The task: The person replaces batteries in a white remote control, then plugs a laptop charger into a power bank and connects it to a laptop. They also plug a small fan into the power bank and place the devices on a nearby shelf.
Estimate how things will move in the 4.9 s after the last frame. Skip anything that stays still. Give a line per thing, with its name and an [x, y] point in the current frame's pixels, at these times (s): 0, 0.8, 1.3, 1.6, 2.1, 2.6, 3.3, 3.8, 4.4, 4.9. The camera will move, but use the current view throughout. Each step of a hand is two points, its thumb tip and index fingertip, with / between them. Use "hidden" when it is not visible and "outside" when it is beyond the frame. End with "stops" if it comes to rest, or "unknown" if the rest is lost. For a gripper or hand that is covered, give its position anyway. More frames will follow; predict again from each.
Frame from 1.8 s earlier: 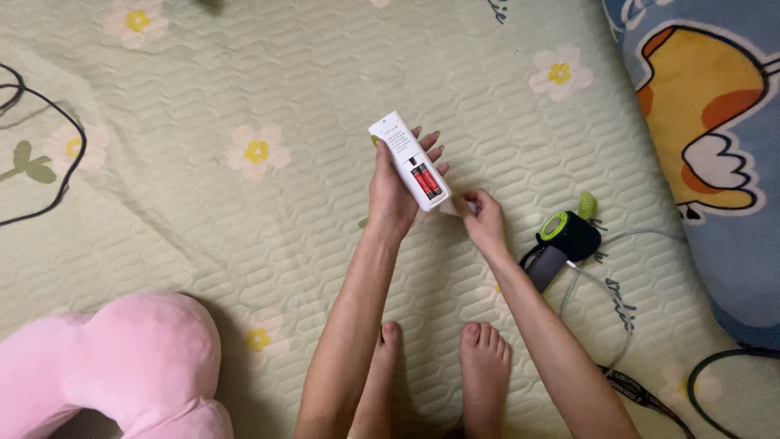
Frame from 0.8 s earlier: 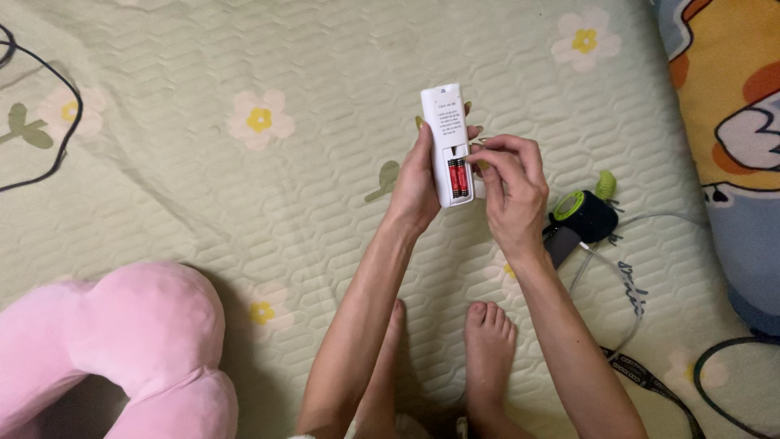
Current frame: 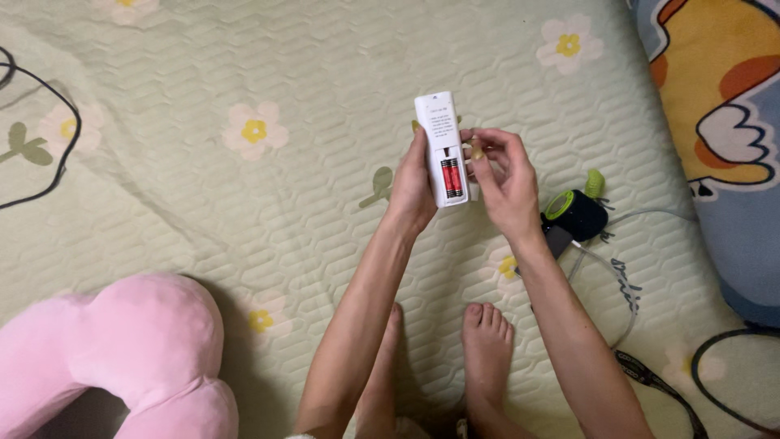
white remote control: [442, 149] [454, 140] [452, 177] [447, 180] [435, 182] [439, 183] [439, 189] [438, 186] [438, 176] [437, 169]
red and black battery: [447, 178] [439, 116] [465, 154] [463, 156] [450, 158] [458, 159] [461, 166] [459, 163] [448, 152] [446, 144]
red and black battery: [456, 177] [434, 123] [456, 154] [455, 155] [445, 158] [451, 157] [456, 165] [454, 161] [440, 151] [439, 144]
left hand: [417, 127]/[458, 122] [414, 130]/[431, 116] [437, 141]/[470, 154] [436, 143]/[466, 154] [434, 139]/[456, 151] [438, 142]/[460, 153] [445, 154]/[465, 164] [441, 149]/[462, 161] [423, 139]/[453, 138] [426, 134]/[448, 129]
right hand: [477, 152]/[480, 131] [486, 170]/[491, 157] [465, 166]/[467, 115] [460, 171]/[451, 121] [464, 167]/[450, 120] [461, 180]/[456, 123] [461, 186]/[459, 132] [459, 185]/[458, 128] [483, 140]/[472, 125] [473, 138]/[458, 122]

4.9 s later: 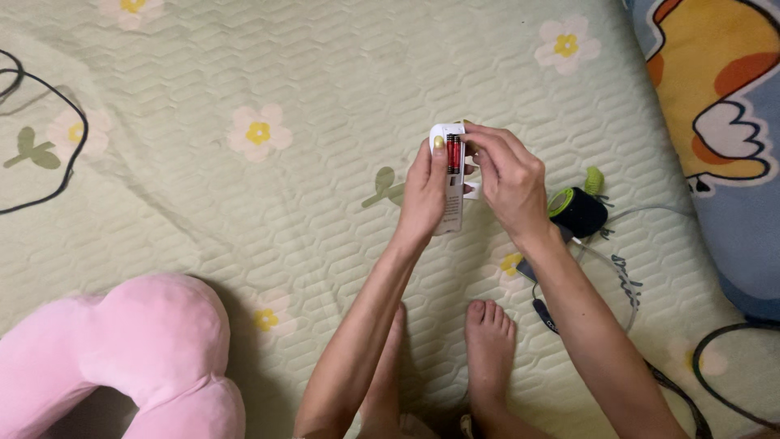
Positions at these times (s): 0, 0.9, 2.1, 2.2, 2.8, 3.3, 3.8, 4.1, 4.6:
white remote control: [450, 178] [450, 184] [437, 187] [437, 186] [437, 180] [435, 181] [435, 186] [434, 188] [423, 192]
red and black battery: [457, 154] [458, 161] [479, 166] [480, 166] hidden hidden hidden hidden hidden
red and black battery: [450, 154] [451, 161] [431, 163] [432, 162] [433, 160] [433, 161] [434, 163] [447, 155] [468, 143]
left hand: [437, 145]/[458, 139] [439, 150]/[459, 147] [416, 153]/[441, 147] [417, 154]/[442, 147] [412, 156]/[433, 145] [427, 154]/[433, 154] [422, 155]/[431, 143] [425, 158]/[429, 146] [413, 162]/[423, 158]
right hand: [484, 146]/[469, 131] [485, 144]/[469, 141] [475, 167]/[476, 158] [475, 166]/[476, 156] [454, 158]/[445, 151] [447, 161]/[443, 161] [437, 183]/[437, 170] [438, 176]/[437, 169] [468, 154]/[471, 149]

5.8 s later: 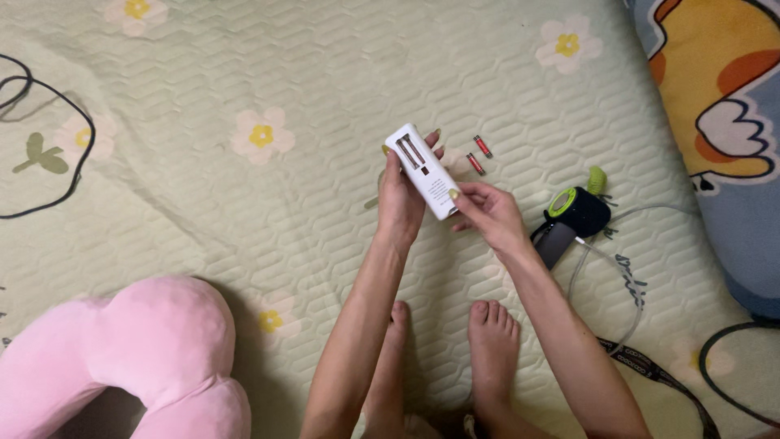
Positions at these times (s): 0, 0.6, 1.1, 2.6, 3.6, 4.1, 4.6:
white remote control: [424, 172] [438, 173] [442, 168] [409, 187] [413, 183] [415, 167] [426, 164]
red and black battery: [475, 163] [475, 163] [475, 163] hidden hidden hidden [473, 181]
red and black battery: [483, 146] [483, 146] [483, 146] [455, 143] [460, 140] [475, 137] [430, 189]
left hand: [385, 146]/[417, 127] [385, 155]/[404, 132] [393, 149]/[423, 137] [388, 166]/[420, 157] [387, 163]/[421, 151] [390, 150]/[423, 137] [402, 148]/[436, 136]
right hand: [458, 196]/[452, 185] [467, 194]/[471, 166] [482, 179]/[471, 186] [467, 147]/[463, 130] [462, 150]/[463, 135] [475, 147]/[474, 125] [440, 184]/[440, 169]

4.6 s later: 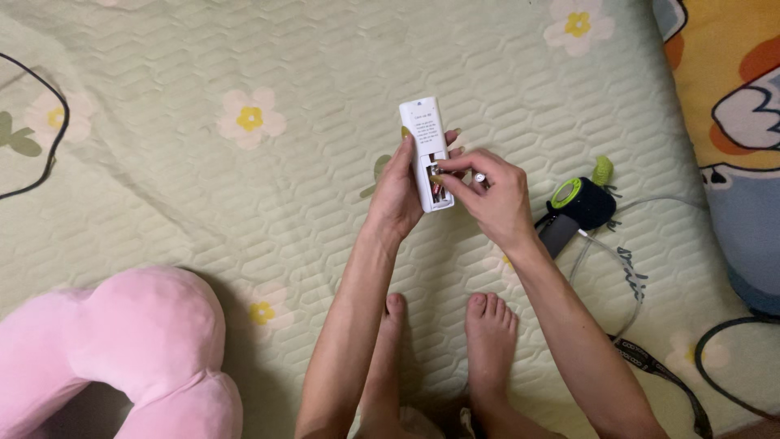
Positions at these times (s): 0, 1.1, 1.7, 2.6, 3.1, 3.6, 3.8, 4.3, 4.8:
white remote control: [427, 155] [426, 157] [418, 161] [417, 159] [419, 157] [420, 154] [427, 152] [416, 154] [409, 146]
white battery cover: [459, 181] [459, 181] [459, 181] [459, 181] [459, 181] [459, 181] [459, 181] [459, 181] [473, 189]
red and black battery: [480, 179] hidden [484, 158] [466, 172] [436, 183] [441, 177] [446, 177] [435, 173] [429, 164]
red and black battery: [435, 183] [431, 188] [424, 189] [424, 188] [428, 186] [433, 181] [439, 181] [428, 177] [422, 169]
left hand: [403, 136]/[439, 126] [405, 140]/[436, 131] [404, 149]/[420, 129] [403, 149]/[418, 126] [407, 147]/[420, 126] [419, 147]/[426, 130] [429, 147]/[434, 129] [385, 146]/[419, 126] [378, 139]/[409, 117]
right hand: [443, 178]/[444, 162] [487, 165]/[463, 153] [490, 173]/[478, 152] [475, 190]/[466, 157] [446, 205]/[443, 182] [451, 192]/[461, 161] [455, 192]/[465, 162] [488, 187]/[489, 167] [467, 198]/[478, 184]

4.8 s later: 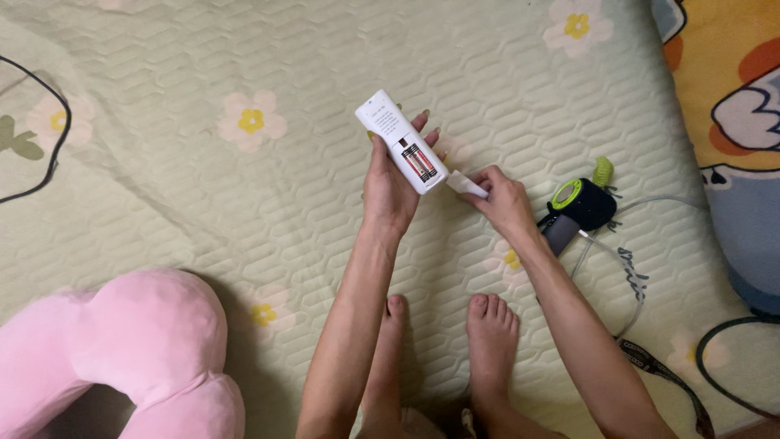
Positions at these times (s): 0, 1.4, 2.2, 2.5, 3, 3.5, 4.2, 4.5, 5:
white remote control: [402, 141] [401, 136] [386, 137] [389, 136] [388, 142] [379, 143] [400, 139] [404, 140] [420, 154]
white battery cover: [467, 185] [430, 168] [424, 155] [421, 159] [415, 165] [407, 165] [425, 164] [429, 167] hidden
left hand: [371, 135]/[402, 112] [374, 136]/[395, 102] [362, 138]/[376, 106] [375, 136]/[382, 108] [411, 147]/[382, 116] [392, 142]/[369, 116] [415, 145]/[401, 121] [416, 143]/[410, 124] [398, 139]/[420, 119]
right hand: [463, 193]/[474, 178] [449, 174]/[447, 162] [439, 170]/[450, 163] [436, 172]/[446, 160] [430, 166]/[444, 160] [427, 176]/[422, 167] [436, 180]/[432, 174] [437, 181]/[437, 179] [446, 203]/[451, 182]

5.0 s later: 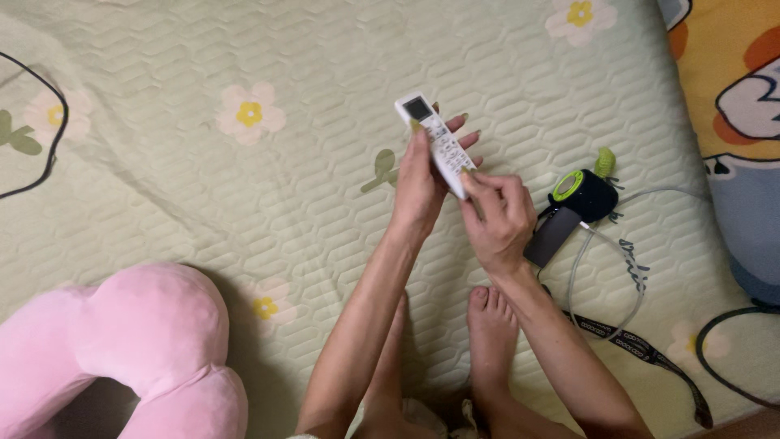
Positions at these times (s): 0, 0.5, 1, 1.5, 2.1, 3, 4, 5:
white remote control: [438, 145] [454, 157] [461, 161] [503, 183] [588, 251] outside outside hidden
left hand: [415, 128]/[438, 110] [424, 131]/[470, 120] [436, 132]/[481, 124] [487, 151]/[528, 153] [577, 215]/[610, 232] outside outside outside
right hand: [462, 196]/[468, 174] [493, 163]/[485, 160] [488, 166]/[476, 165] [519, 195]/[517, 183] [565, 276]/[601, 250] outside outside outside

